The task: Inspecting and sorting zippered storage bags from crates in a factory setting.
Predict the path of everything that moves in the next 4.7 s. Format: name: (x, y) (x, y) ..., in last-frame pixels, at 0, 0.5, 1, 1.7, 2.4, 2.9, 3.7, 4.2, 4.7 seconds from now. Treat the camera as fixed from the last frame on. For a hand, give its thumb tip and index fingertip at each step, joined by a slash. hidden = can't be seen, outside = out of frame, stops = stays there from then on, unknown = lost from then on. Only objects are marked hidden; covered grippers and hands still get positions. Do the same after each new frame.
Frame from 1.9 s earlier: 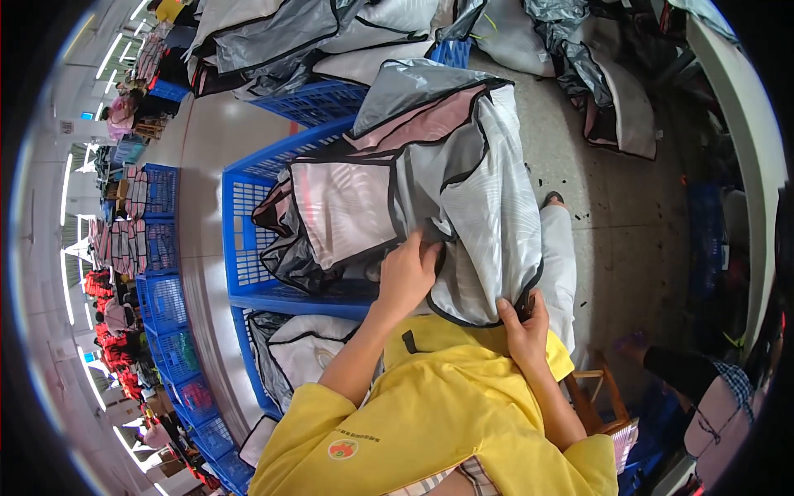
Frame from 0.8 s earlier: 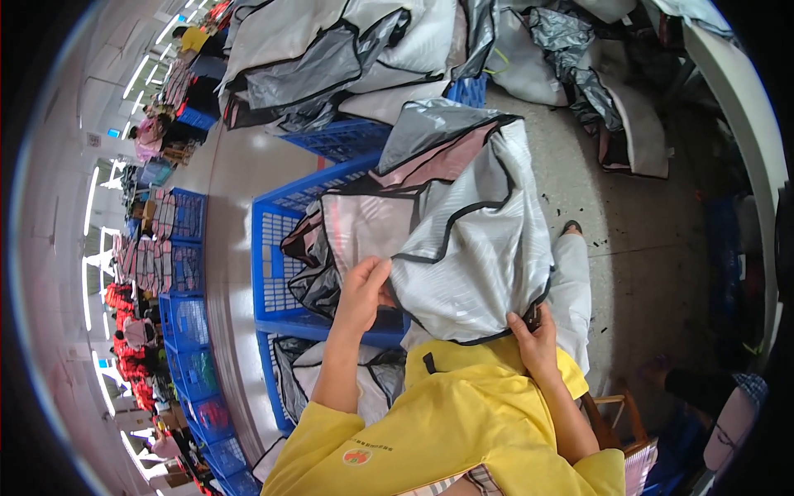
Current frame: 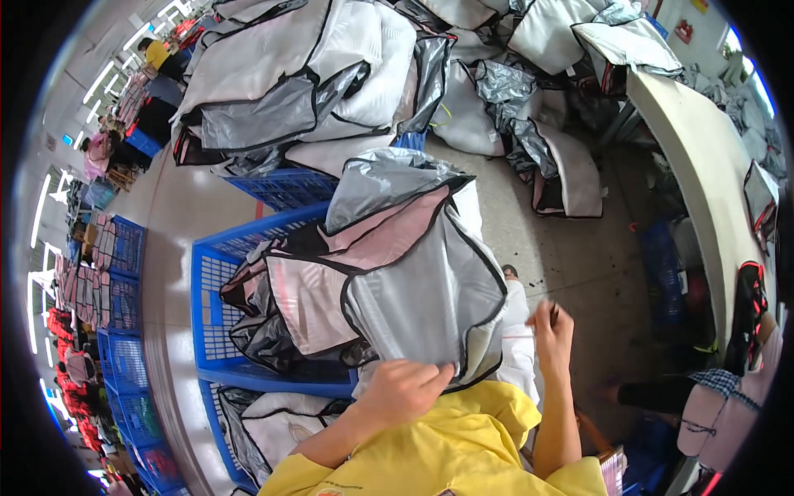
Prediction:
pink, white and silver storage bag with black trim: (395, 267) (382, 271) (383, 271) (391, 271) (379, 273) (387, 263) (372, 290) (373, 268) (385, 239)
small black thread snips with orange cord: (552, 315) (501, 281) (490, 306) (561, 277) (540, 320) (454, 355) hidden hidden hidden
left hand: (439, 380)/(449, 370) (450, 409)/(455, 394) (341, 307)/(336, 301) (322, 320)/(331, 321) (330, 311)/(321, 296) (337, 292)/(339, 302) (378, 369)/(373, 362) (382, 359)/(376, 354) (401, 360)/(397, 354)
right hand: (538, 304)/(532, 320) (480, 284)/(480, 284) (467, 307)/(464, 307) (531, 265)/(526, 249) (499, 319)/(500, 313) (427, 364)/(438, 327) (421, 339)/(419, 322) (451, 362)/(451, 361) (531, 165)/(535, 163)

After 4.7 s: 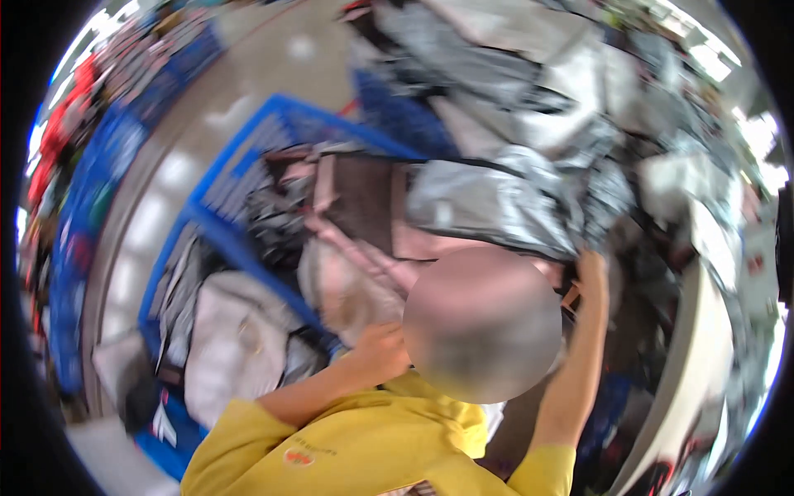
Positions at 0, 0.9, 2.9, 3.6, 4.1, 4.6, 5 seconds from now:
pink, white and silver storage bag with black trim: (453, 236) (457, 256) (465, 238) (468, 237) (437, 245) (418, 230) (412, 230)
small black thread snips with orange cord: hidden (594, 323) (510, 334) (465, 377) (529, 348) (509, 341) (516, 346)
left hand: (420, 349)/(422, 343) (403, 326)/(385, 321) (402, 303)/(421, 304) (397, 304)/(416, 306) (447, 355)/(449, 354) (406, 216)/(392, 206) (343, 248)/(340, 249)
right hand: (584, 256)/(586, 256) (590, 316)/(584, 313) (503, 318)/(501, 314) (464, 377)/(471, 369) (512, 331)/(533, 319) (501, 336)/(507, 325) (506, 341)/(511, 333)

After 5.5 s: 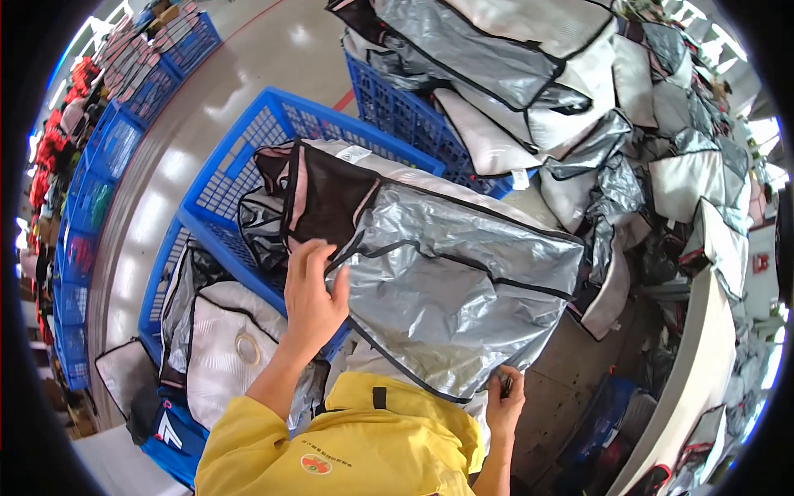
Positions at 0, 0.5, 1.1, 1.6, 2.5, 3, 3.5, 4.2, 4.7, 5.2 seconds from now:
pink, white and silver storage bag with black trim: (428, 260) (438, 270) (446, 269) (439, 271) (418, 267) (435, 276) (449, 290) stops
small black thread snips with orange cord: (505, 387) (509, 389) (492, 382) (497, 392) (567, 311) (575, 310) (475, 304) (456, 301) (451, 294) (448, 302)
left hand: (343, 269)/(336, 249) (372, 210)/(371, 212) (450, 248)/(467, 228) (492, 327)/(488, 303) (475, 313)/(476, 294) (395, 225)/(389, 220) (443, 284)/(429, 279) (435, 273)/(426, 271) stops
right hand: (496, 378)/(503, 369) (501, 381)/(507, 373) (481, 376)/(489, 367) (486, 386)/(491, 380) (555, 304)/(569, 290) (564, 308)/(579, 302) (468, 303)/(480, 284) (445, 303)/(457, 296) (451, 303)/(456, 299) (444, 309)/(456, 301)

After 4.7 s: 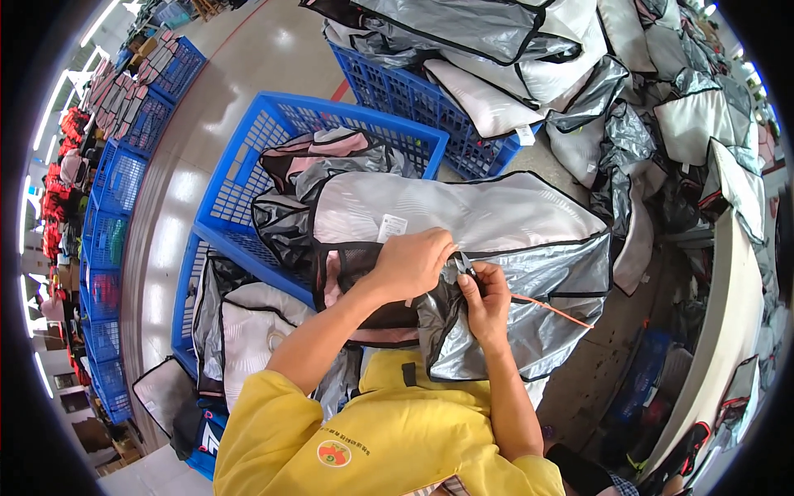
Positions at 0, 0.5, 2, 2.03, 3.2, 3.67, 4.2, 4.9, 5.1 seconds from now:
pink, white and silver storage bag with black trim: (459, 260) (459, 264) (457, 262) (455, 260) (510, 283) (504, 256) hidden hidden hidden
small black thread snips with orange cord: (464, 265) (462, 274) (458, 270) (457, 269) (465, 293) (561, 354) (525, 401) (527, 386) (534, 379)
left hand: (451, 249)/(443, 250) (448, 249)/(438, 251) (445, 249)/(437, 251) (446, 249)/(437, 251) (369, 209)/(335, 184) (434, 217)/(414, 199) unknown
right hand: (465, 275)/(470, 270) (458, 281)/(470, 273) (458, 280)/(467, 274) (459, 280)/(468, 274) (455, 298)/(463, 285) (569, 339)/(568, 334) (529, 396)/(522, 390) (528, 378)/(526, 376) (554, 366)/(555, 361)

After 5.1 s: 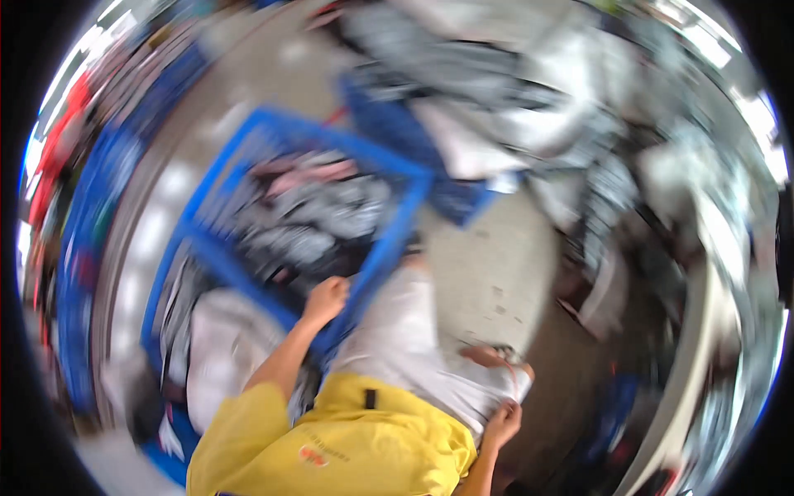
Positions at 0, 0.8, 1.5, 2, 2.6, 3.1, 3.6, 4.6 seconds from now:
pink, white and silver storage bag with black trim: (320, 198) (320, 198) (280, 162) (384, 315) (413, 297) (416, 287) (371, 292) (386, 294)
small black thread snips with orange cord: (486, 417) (512, 392) (492, 372) (471, 351) (471, 350) (503, 340) (456, 360) (472, 363)
left hand: (345, 285)/(345, 285) (339, 219)/(346, 241) (204, 131)/(217, 131) (335, 460)/(358, 445) (370, 254)/(361, 249) (277, 265)/(262, 277) (272, 281)/(270, 277) (328, 220)/(324, 225)
right hand: (507, 405)/(508, 401) (508, 384)/(512, 389) (504, 351)/(494, 344) (473, 343)/(455, 331) (468, 338)/(454, 333) (489, 331)/(479, 334) (439, 357)/(434, 365) (454, 361)/(455, 371)

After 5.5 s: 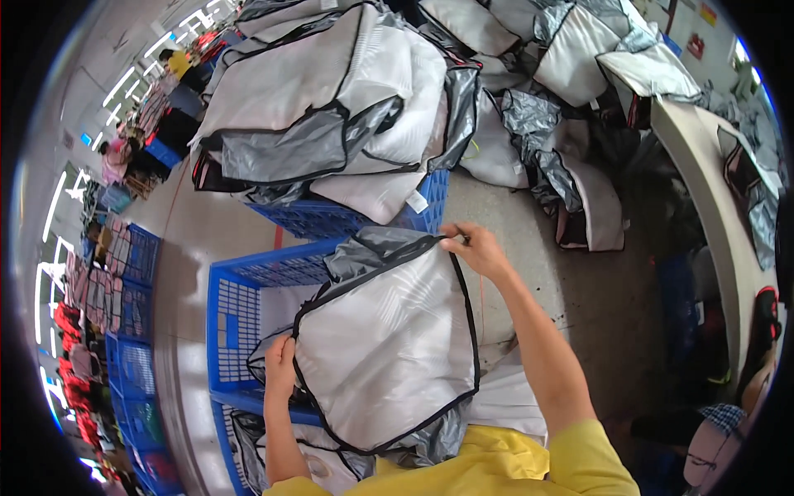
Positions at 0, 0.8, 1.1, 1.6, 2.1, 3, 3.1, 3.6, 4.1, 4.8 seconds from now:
pink, white and silver storage bag with black trim: (387, 347) (389, 339) (387, 343) (403, 350) (404, 350) (391, 341) (396, 342) (401, 339) (397, 337) (397, 345)
small black thread snips with orange cord: (460, 238) (449, 236) (451, 245) (494, 274) (498, 301) (471, 392) (467, 397) (473, 393) (474, 386) (463, 386)
left hand: (292, 340)/(298, 338) (287, 324)/(296, 325) (294, 329)/(299, 329) (340, 345)/(342, 343) (340, 341)/(344, 338) (335, 358)/(319, 337) (340, 367)/(323, 348) (350, 367)/(335, 352) (346, 379)/(331, 363) (406, 454)/(420, 428)
right hand: (448, 234)/(449, 226) (438, 239)/(433, 251) (444, 244)/(443, 258) (482, 274)/(476, 280) (486, 301)/(482, 310) (452, 397)/(454, 386) (450, 403)/(455, 396) (455, 400)/(462, 394) (456, 393)/(462, 390) (450, 395)/(457, 389)

